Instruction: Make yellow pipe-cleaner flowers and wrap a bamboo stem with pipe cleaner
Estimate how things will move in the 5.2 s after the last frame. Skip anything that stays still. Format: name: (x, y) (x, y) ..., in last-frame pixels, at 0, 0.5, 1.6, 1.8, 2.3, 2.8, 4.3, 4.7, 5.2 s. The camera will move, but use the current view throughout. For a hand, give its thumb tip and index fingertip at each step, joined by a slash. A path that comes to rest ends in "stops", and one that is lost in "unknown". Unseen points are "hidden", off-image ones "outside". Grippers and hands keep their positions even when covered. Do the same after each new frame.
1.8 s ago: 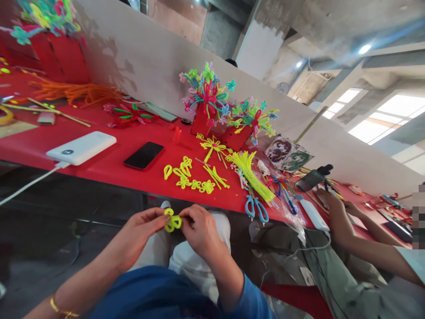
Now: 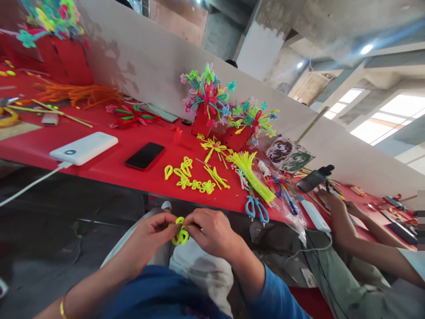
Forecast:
yellow pipe-cleaner flower: (180, 231) (178, 225) (173, 221) (173, 221) (173, 222) (174, 226) (181, 205) (186, 216) (188, 223)
left hand: (185, 227)/(181, 228) (178, 226)/(177, 224) (181, 218)/(175, 220) (180, 218)/(175, 219) (181, 216)/(176, 219) (183, 225)/(178, 226) (180, 206)/(176, 207) (186, 218)/(184, 217) (194, 225)/(189, 223)
right hand: (186, 226)/(181, 230) (181, 225)/(184, 225) (178, 224)/(176, 226) (180, 224)/(179, 226) (178, 225)/(179, 228) (182, 228)/(183, 223) (187, 213)/(182, 215) (188, 215)/(189, 219) (190, 222)/(191, 226)

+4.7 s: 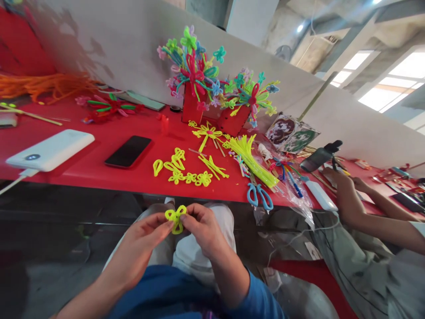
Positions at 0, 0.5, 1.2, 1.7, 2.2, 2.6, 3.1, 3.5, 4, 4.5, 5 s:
yellow pipe-cleaner flower: (176, 218) (178, 227) (179, 244) (176, 251) (174, 256) (174, 260) (174, 260) (179, 251) (178, 255) (176, 254) (175, 249)
left hand: (175, 221)/(175, 220) (183, 230)/(180, 227) (185, 250)/(182, 243) (181, 258)/(180, 250) (173, 270)/(170, 271) (181, 277)/(175, 273) (179, 277)/(177, 265) (179, 262)/(176, 251) (180, 267)/(174, 262) (178, 262)/(173, 260) (178, 255)/(175, 251)
right hand: (180, 217)/(181, 220) (180, 226)/(183, 229) (182, 251)/(189, 248) (177, 256)/(184, 256) (176, 261)/(179, 258) (179, 263)/(178, 266) (174, 267)/(181, 262) (177, 257)/(184, 255) (178, 262)/(182, 261) (180, 260)/(180, 257) (178, 254)/(172, 256)

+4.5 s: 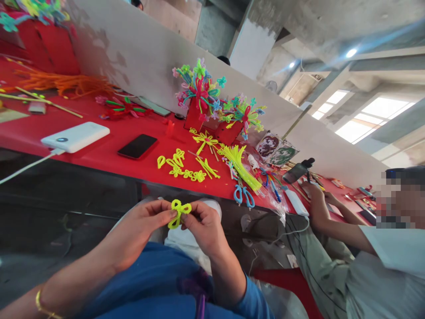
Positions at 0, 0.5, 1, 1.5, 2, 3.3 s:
yellow pipe-cleaner flower: (179, 212) (178, 210) (181, 213) (177, 219) (176, 221) (177, 215)
left hand: (181, 213)/(177, 215) (181, 210)/(177, 212) (181, 212)/(181, 211) (181, 216)/(180, 216) (181, 219)/(177, 224) (180, 212)/(176, 217)
right hand: (181, 216)/(180, 216) (179, 215)/(174, 218) (181, 215)/(180, 221) (179, 220)/(179, 224) (182, 221)/(178, 227) (183, 213)/(178, 213)

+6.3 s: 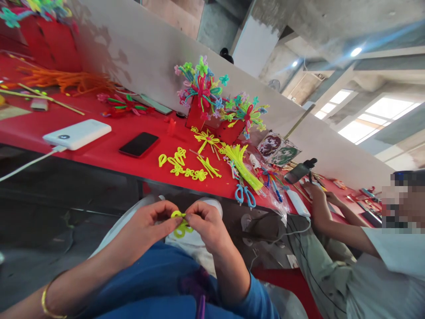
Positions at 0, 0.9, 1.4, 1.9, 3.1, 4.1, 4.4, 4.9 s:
yellow pipe-cleaner flower: (181, 223) (180, 218) (180, 222) (179, 212) stops
left hand: (183, 218)/(179, 219) (182, 213)/(180, 216) (184, 217)/(180, 221) (181, 209)/(176, 211) (181, 211)/(183, 211) (181, 213)/(182, 218) stops
right hand: (186, 220)/(187, 221) (182, 216)/(181, 217) (182, 217)/(183, 221) (185, 208)/(184, 213) (186, 212)/(185, 214) (189, 214)/(184, 210) (184, 215)/(177, 213) (184, 213)/(181, 218)

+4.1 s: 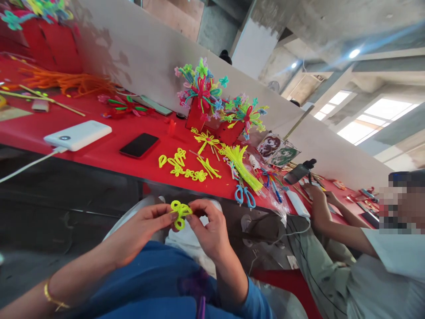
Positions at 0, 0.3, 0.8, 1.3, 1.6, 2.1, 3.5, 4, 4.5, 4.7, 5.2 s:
right hand: (189, 214)/(184, 210) (184, 215)/(177, 214) (184, 213)/(181, 219) (182, 210)/(184, 218) (184, 208)/(185, 219) (185, 213)/(186, 215) (185, 206)/(186, 212) (185, 214)/(187, 221) (183, 211)/(185, 218) (183, 215)/(184, 219) (185, 217)/(187, 222)

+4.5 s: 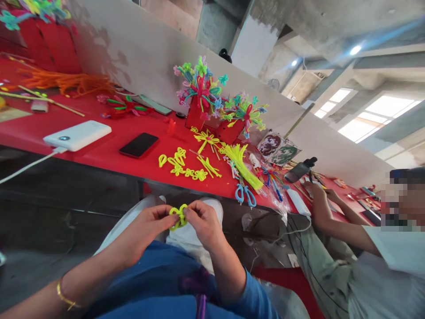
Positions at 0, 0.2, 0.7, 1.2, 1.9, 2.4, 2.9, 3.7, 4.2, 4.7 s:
yellow pipe-cleaner flower: (179, 215) (177, 214) (179, 215) (180, 214) (179, 215) (179, 214) (186, 208) (183, 211) (180, 214) (180, 215)

